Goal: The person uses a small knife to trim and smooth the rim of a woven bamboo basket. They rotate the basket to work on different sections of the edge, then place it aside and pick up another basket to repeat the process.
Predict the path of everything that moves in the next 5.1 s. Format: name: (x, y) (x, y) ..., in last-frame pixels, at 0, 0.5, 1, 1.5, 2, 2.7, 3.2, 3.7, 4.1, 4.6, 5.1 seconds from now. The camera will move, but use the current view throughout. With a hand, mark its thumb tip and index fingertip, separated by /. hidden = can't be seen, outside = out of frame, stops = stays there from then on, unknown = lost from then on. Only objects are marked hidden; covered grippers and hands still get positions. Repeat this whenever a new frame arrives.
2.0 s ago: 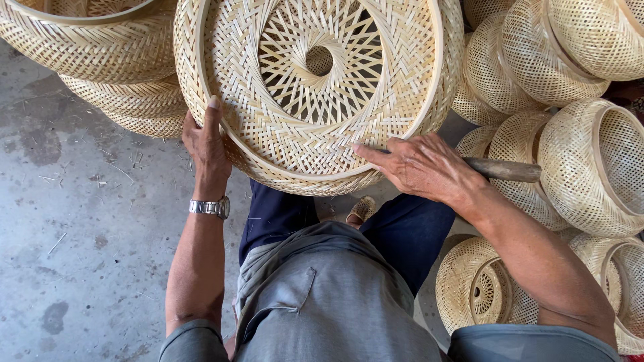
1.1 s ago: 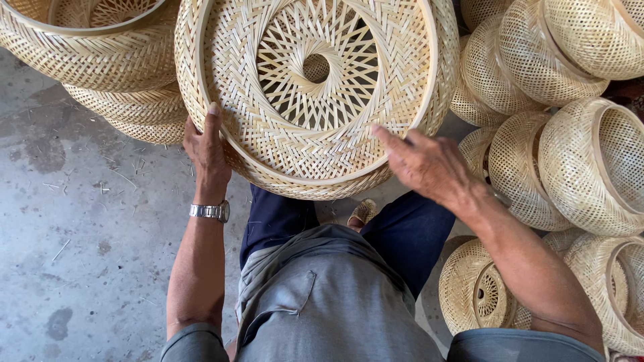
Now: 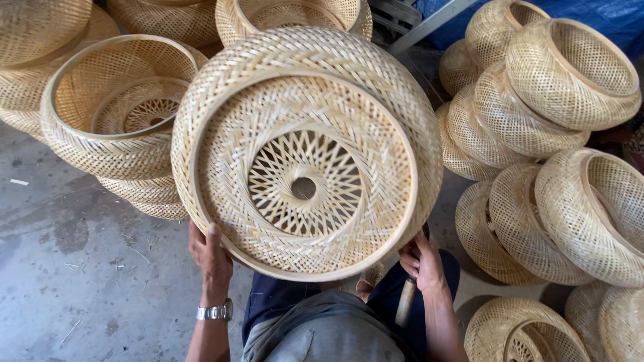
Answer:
round woven bamboo basket: (307, 156) (330, 161) (329, 173) (331, 139) (365, 123) (364, 133) (359, 136) (345, 121) (354, 140) (421, 178) (476, 186)
small knife with wooden handle: (412, 282) (408, 289) (415, 289) (423, 271) (457, 255) (459, 226) (457, 212) (463, 226) (431, 253) (424, 291) (428, 315)
left hand: (213, 226)/(200, 205) (238, 236)/(205, 207) (230, 237)/(209, 208) (219, 196)/(227, 176) (256, 168)/(276, 158) (270, 176)/(291, 170) (270, 180)/(291, 175) (264, 187)/(273, 175) (272, 205)/(248, 172) (318, 228)/(290, 160) (377, 197)/(378, 158)
right hand: (421, 231)/(409, 244) (423, 240)/(408, 247) (434, 239)/(420, 246) (444, 227)/(430, 237) (482, 204)/(460, 187) (470, 158)/(450, 171) (465, 143)/(448, 165) (469, 169)/(454, 177) (457, 215)/(437, 220) (467, 248)/(445, 236) (485, 258)/(470, 234)

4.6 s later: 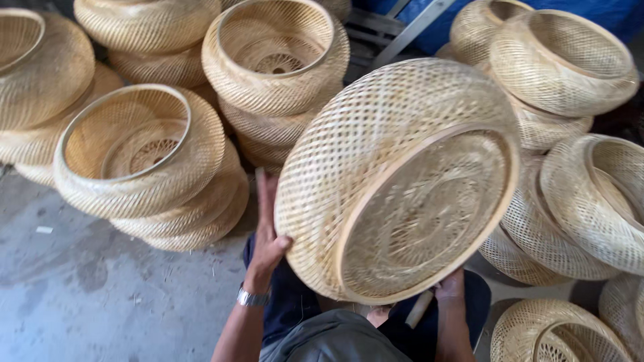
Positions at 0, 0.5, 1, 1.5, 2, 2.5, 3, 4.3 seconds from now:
round woven bamboo basket: (396, 181) (443, 183) (321, 138) (95, 120) (94, 124) (90, 141) (98, 127) (98, 127)
small knife with wooden handle: (427, 296) (430, 321) (400, 287) (403, 299) (396, 293) (382, 297) (379, 299) (381, 306)
left hand: (287, 241)/(262, 179) (337, 205)/(344, 167) (271, 152)/(269, 126) (187, 126)/(139, 91) (183, 137)/(140, 104) (198, 154)/(155, 117) (300, 264)/(278, 233) (293, 263)/(274, 240)
right hand: (464, 247)/(442, 237) (480, 255)/(463, 232) (390, 243)/(368, 247) (397, 270)/(376, 278) (386, 266)/(370, 277) (363, 285)/(355, 289) (361, 293)/(354, 297) (364, 295)/(360, 303)

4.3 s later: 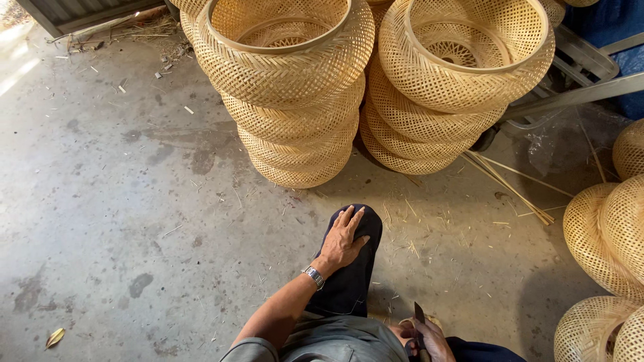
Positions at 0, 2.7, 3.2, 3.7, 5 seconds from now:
small knife with wooden handle: (421, 332) outside outside outside outside
round woven bamboo basket: hidden outside outside outside (484, 288)
right hand: (410, 311)/(401, 315) outside outside outside (546, 336)/(537, 330)

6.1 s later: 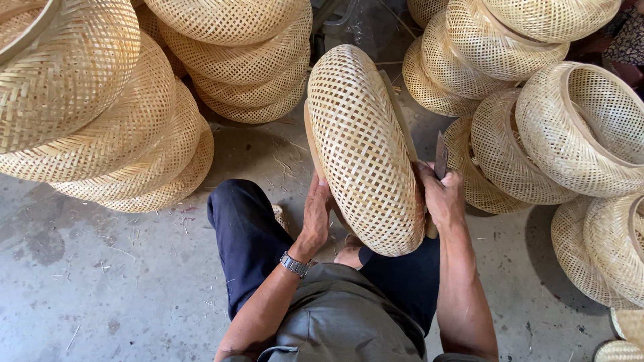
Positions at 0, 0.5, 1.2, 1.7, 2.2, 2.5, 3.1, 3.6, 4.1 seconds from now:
small knife with wooden handle: (438, 181) (437, 138) (408, 135) (399, 165) (499, 188) (431, 215) (417, 228) (435, 219) (440, 215)
round woven bamboo basket: (364, 151) (367, 149) (376, 178) (380, 208) (361, 178) (347, 145) (330, 173) (325, 168) (323, 156)
left hand: (323, 180)/(325, 161) (334, 190)/(306, 155) (310, 137)/(307, 109) (368, 183)/(376, 182) (343, 153)/(348, 170) (331, 153)/(340, 171) (322, 181)/(334, 197) (319, 177)/(326, 171) (304, 130)/(320, 135)
right hand: (421, 165)/(416, 162) (418, 140)/(415, 141) (392, 146)/(408, 157) (395, 177)/(404, 179) (485, 157)/(481, 151) (426, 200)/(425, 169) (387, 227)/(413, 179) (429, 198)/(432, 175) (437, 183)/(427, 165)

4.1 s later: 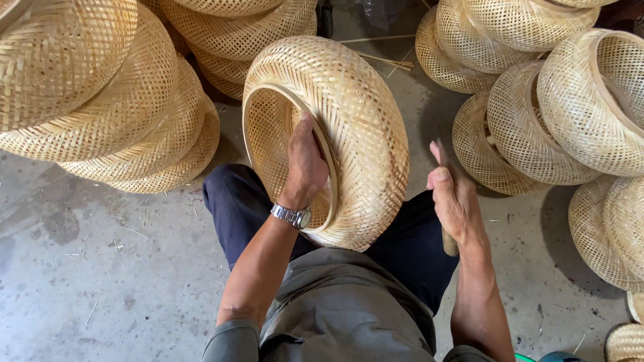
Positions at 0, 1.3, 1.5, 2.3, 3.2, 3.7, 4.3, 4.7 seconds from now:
small knife with wooden handle: (447, 201) (434, 168) (435, 177) (433, 182) (415, 187) (399, 152) (394, 147) (399, 146)
round woven bamboo basket: (325, 143) (320, 111) (319, 113) (318, 108) (294, 75) (241, 53) (236, 51) (236, 54)
left hand: (305, 116)/(322, 120) (292, 113)/(310, 106) (293, 113)/(309, 106) (285, 125)/(302, 119) (332, 140)/(331, 136) (326, 146)/(316, 142) (111, 49)/(186, 35) (178, 14)/(180, 6)
right hand: (444, 168)/(433, 150) (414, 167)/(423, 136) (404, 167)/(417, 139) (405, 165)/(413, 141) (397, 183)/(404, 129) (367, 168)/(381, 84) (359, 162)/(371, 86) (372, 161)/(377, 88)

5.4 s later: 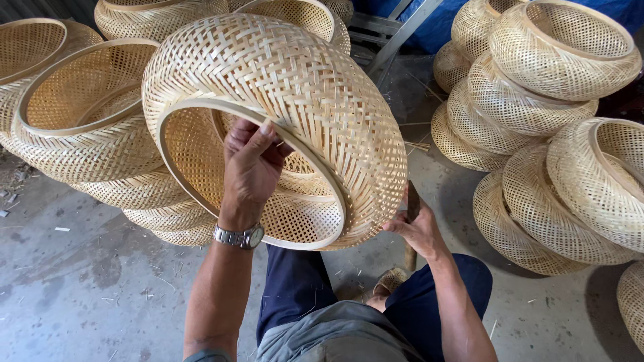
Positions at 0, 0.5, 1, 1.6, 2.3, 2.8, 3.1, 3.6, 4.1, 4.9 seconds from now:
small knife with wooden handle: (412, 223) (460, 179) (389, 144) (373, 141) (392, 109) (382, 133) (371, 156) (369, 157) (366, 158) (369, 191)
round woven bamboo basket: (275, 131) (277, 145) (284, 153) (282, 149) (276, 148) (275, 149) (272, 148) (263, 148) (260, 146) (255, 146)
left hand: (268, 124)/(270, 119) (310, 159)/(279, 120) (321, 163)/(302, 130) (317, 169)/(304, 137) (314, 163)/(297, 136) (320, 157)/(299, 129) (325, 156)/(303, 132) (326, 154)/(304, 131) (326, 154)/(305, 134) (315, 150)/(296, 133)
right hand: (387, 227)/(393, 183) (413, 186)/(415, 153) (360, 173)/(336, 144) (347, 176)/(329, 146) (368, 137)/(346, 81) (385, 152)/(365, 116) (366, 174)/(340, 122) (358, 175)/(325, 125) (364, 171)/(340, 131) (353, 209)/(324, 167)

